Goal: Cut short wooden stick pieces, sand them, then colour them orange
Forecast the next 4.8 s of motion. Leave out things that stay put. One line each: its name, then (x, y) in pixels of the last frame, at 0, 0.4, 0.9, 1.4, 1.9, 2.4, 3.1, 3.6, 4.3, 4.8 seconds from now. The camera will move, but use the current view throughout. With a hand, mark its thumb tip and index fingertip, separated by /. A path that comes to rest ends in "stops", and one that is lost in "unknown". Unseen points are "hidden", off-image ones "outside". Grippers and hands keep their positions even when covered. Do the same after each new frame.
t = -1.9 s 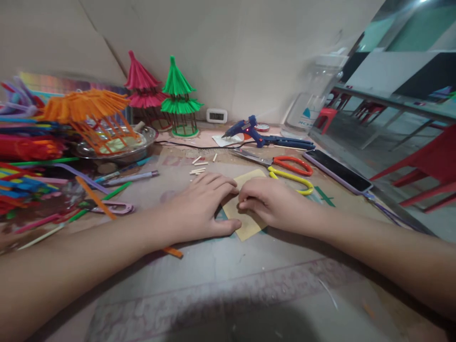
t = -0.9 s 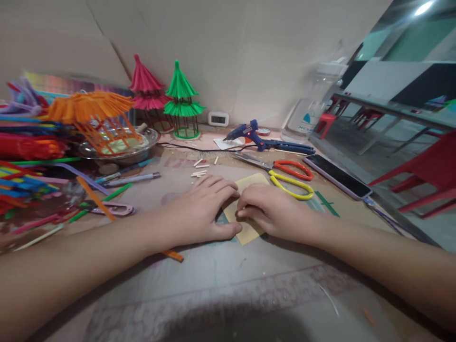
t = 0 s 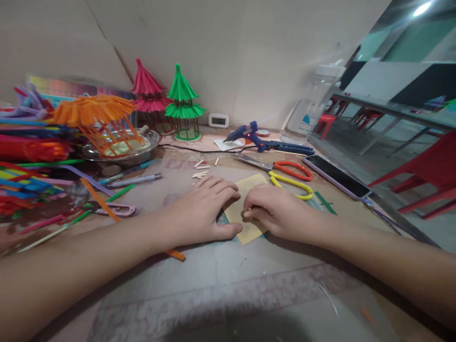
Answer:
short wooden stick piece: (244, 216) (244, 209) (244, 201) (244, 192) (242, 200) (242, 199) (240, 202) (248, 201) hidden hidden
left hand: (240, 229)/(238, 205) (243, 227)/(239, 205) (242, 226)/(239, 205) (239, 199)/(236, 199) (240, 199)/(237, 198) (239, 199)/(240, 191) (244, 206)/(237, 207) (239, 218)/(241, 202) stops
right hand: (244, 213)/(247, 221) (244, 216)/(247, 219) (244, 214)/(245, 219) (245, 196)/(242, 190) (238, 208)/(239, 213) (237, 207)/(237, 212) (244, 199)/(237, 204) (248, 199)/(248, 204) (243, 206)/(244, 211) (245, 201)/(246, 207)

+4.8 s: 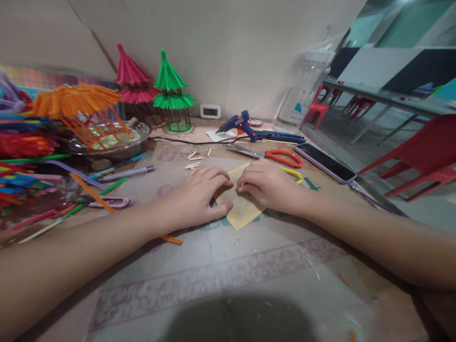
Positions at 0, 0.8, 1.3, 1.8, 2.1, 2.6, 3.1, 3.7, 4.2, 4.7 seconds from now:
left hand: (232, 205)/(231, 191) (231, 204)/(231, 190) (231, 204)/(230, 192) (234, 188)/(228, 186) (232, 188)/(229, 183) (236, 193)/(230, 184) (231, 185)/(230, 186) (233, 190)/(234, 187) stops
right hand: (237, 188)/(238, 194) (235, 185)/(237, 189) (233, 188)/(235, 193) (237, 176)/(236, 184) (226, 195)/(230, 203) (226, 195)/(230, 199) (227, 196)/(229, 193) (228, 193)/(232, 189) (237, 178)/(239, 184) (234, 180)/(238, 185)

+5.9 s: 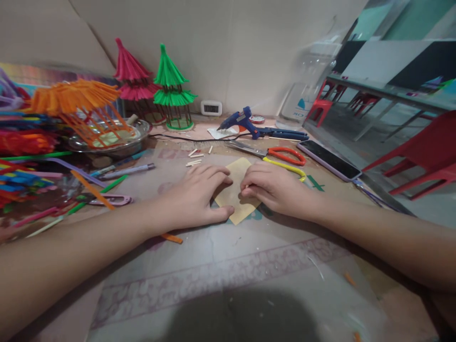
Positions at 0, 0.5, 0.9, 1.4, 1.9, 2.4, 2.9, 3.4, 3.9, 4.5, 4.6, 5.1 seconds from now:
short wooden stick piece: (244, 189) hidden hidden hidden hidden hidden hidden (237, 176) (235, 183) stops
left hand: (232, 211)/(232, 186) (235, 213)/(235, 185) (234, 212)/(235, 186) (234, 213)/(234, 185) (233, 212)/(234, 186) (233, 212)/(234, 185) (233, 213)/(234, 185) (234, 185)/(232, 185) stops
right hand: (240, 191)/(243, 196) (241, 191)/(243, 199) (241, 195)/(242, 203) (241, 194)/(243, 200) (242, 191)/(245, 198) (243, 191)/(245, 197) (245, 184)/(247, 190) (239, 176)/(238, 179) (230, 193)/(234, 196) (230, 193)/(235, 193) (231, 193)/(233, 192) (231, 188)/(235, 188)

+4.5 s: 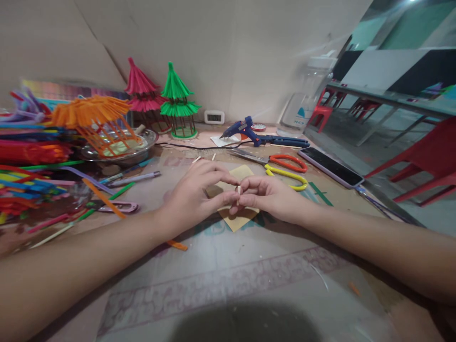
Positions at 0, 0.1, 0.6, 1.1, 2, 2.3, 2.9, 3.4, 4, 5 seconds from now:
short wooden stick piece: (239, 191) (238, 190) (238, 189) (235, 184) (243, 190) (244, 185) (240, 181) (238, 180) (241, 182) (235, 184)
yellow sandpaper sheet: (238, 199) (238, 199) (238, 199) (238, 199) (245, 216) stops
left hand: (238, 195)/(237, 186) (237, 193)/(236, 188) (238, 191)/(236, 194) (235, 189)/(234, 185) (239, 219)/(241, 199) (239, 218)/(239, 200) (239, 218)/(239, 201) (238, 218)/(240, 201) (238, 220)/(239, 202) (238, 221)/(238, 204)
right hand: (234, 200)/(238, 200) (234, 201)/(236, 200) (235, 196)/(239, 196) (245, 185)/(241, 183) (246, 185)/(244, 191) (245, 182)/(245, 188) (245, 180)/(243, 186) (244, 181)/(241, 187) (243, 182)/(242, 188) (243, 184)/(241, 191)

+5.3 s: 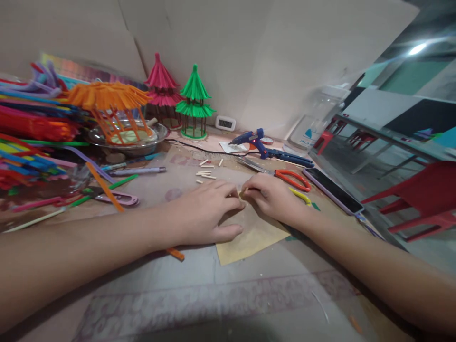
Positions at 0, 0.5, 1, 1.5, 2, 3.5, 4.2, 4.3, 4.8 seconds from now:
short wooden stick piece: (242, 194) (251, 188) (252, 191) (243, 193) (245, 190) (251, 201) (247, 199) (247, 199) (251, 189)
left hand: (240, 231)/(242, 213) (247, 196)/(246, 189) (244, 196)/(249, 192) (244, 195)/(238, 200) (244, 194)/(241, 201) (249, 206)/(243, 206) (245, 199)/(239, 208) (245, 198)/(237, 209) (239, 215)/(243, 205)
right hand: (249, 193)/(246, 199) (255, 188)/(249, 188) (255, 183)/(251, 191) (240, 210)/(239, 210) (243, 204)/(241, 212) (255, 190)/(251, 204) (252, 192)/(251, 210) (248, 193)/(248, 207) (258, 186)/(252, 190)

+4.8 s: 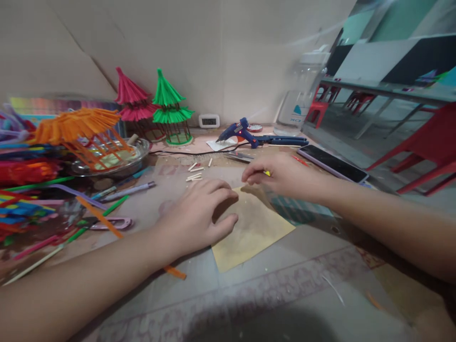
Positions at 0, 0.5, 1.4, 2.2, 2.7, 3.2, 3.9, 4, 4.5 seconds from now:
right hand: (249, 179)/(243, 185) (248, 191)/(250, 196) (252, 190)/(253, 195) (249, 191)/(253, 195) stops

